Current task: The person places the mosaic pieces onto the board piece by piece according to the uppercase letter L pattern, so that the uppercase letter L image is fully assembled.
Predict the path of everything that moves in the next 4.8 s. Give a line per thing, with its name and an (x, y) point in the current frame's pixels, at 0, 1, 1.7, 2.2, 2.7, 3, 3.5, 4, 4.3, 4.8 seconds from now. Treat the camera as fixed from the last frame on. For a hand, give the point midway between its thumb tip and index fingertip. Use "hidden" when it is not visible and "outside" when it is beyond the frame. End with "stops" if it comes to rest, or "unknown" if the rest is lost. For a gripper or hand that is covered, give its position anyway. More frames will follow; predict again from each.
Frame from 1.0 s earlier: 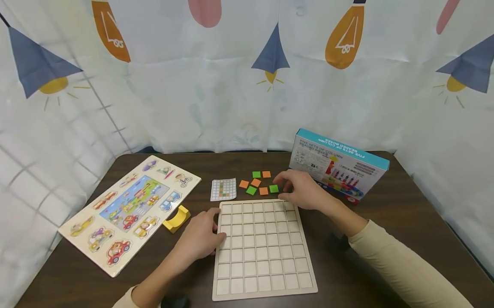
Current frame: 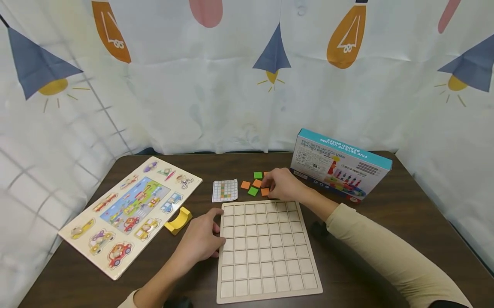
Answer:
orange square mosaic tile: (265, 192) (263, 193) (255, 208) (252, 216) stops
right hand: (258, 194) (257, 196) (249, 212) (245, 219) (244, 220) (244, 221) (248, 210) (263, 193) (269, 189) (269, 190)

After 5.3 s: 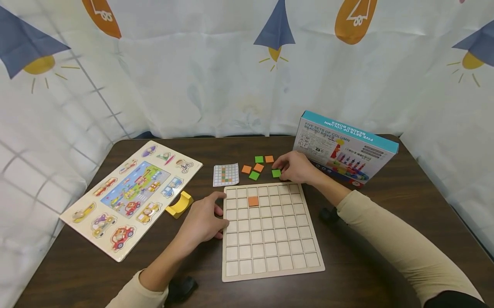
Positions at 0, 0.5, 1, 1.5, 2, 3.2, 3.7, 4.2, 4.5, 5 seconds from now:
green square mosaic tile: (276, 173) (276, 173) (275, 173) (272, 178) (266, 188) (255, 210) stops
right hand: (270, 174) (270, 174) (269, 174) (266, 181) (260, 191) (249, 215) (249, 216) (249, 216) (248, 216) (250, 209)

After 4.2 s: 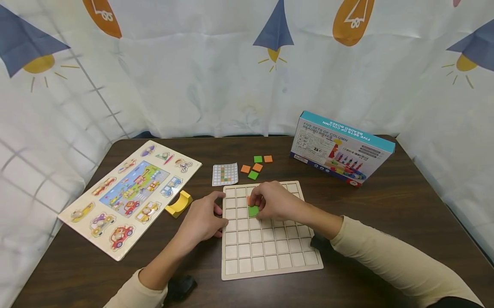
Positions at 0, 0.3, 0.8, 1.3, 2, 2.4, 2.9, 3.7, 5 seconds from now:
orange square mosaic tile: (257, 167) (257, 167) (257, 167) (257, 167) (257, 167) (257, 168) (258, 168) (260, 169) (263, 176)
right hand: (248, 215) (247, 215) (249, 208) (253, 192) (253, 170) (251, 169) (252, 169) (254, 171) (258, 177)

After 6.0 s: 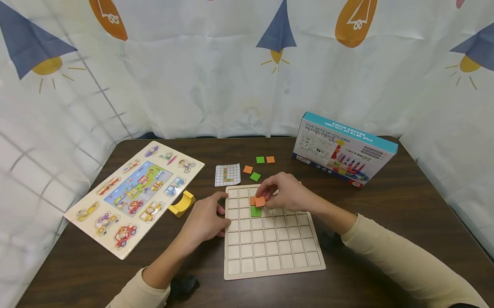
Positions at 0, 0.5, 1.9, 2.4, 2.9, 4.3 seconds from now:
orange square mosaic tile: (260, 201) (258, 216) (257, 223) stops
right hand: (254, 204) (252, 220) (251, 227) (251, 224) (252, 215) (263, 163)

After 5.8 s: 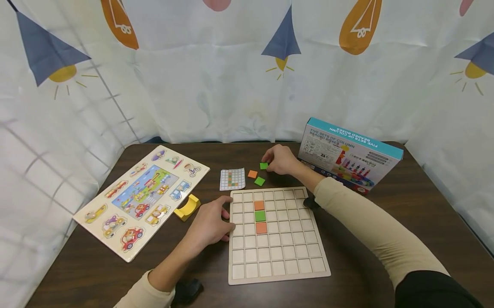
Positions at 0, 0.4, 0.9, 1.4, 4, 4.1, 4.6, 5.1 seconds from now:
green square mosaic tile: (264, 166) (265, 166) (265, 170) (265, 173) (262, 219) (262, 221) (262, 226) (263, 236)
right hand: (258, 166) (259, 167) (260, 170) (260, 174) (257, 224) (257, 225) (256, 231) (257, 241)

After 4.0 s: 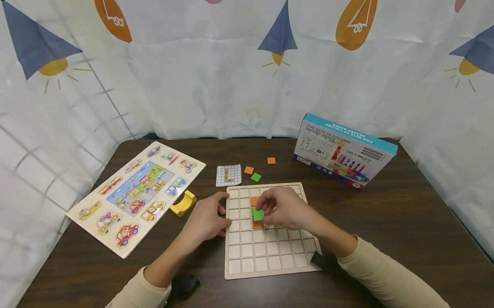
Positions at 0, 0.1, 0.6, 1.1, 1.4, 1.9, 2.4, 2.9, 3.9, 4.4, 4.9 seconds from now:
green square mosaic tile: (259, 215) (258, 217) (258, 222) (259, 231) stops
right hand: (253, 219) (253, 220) (253, 227) (254, 237) (255, 240) (253, 241) (253, 240) (256, 224) (264, 165) stops

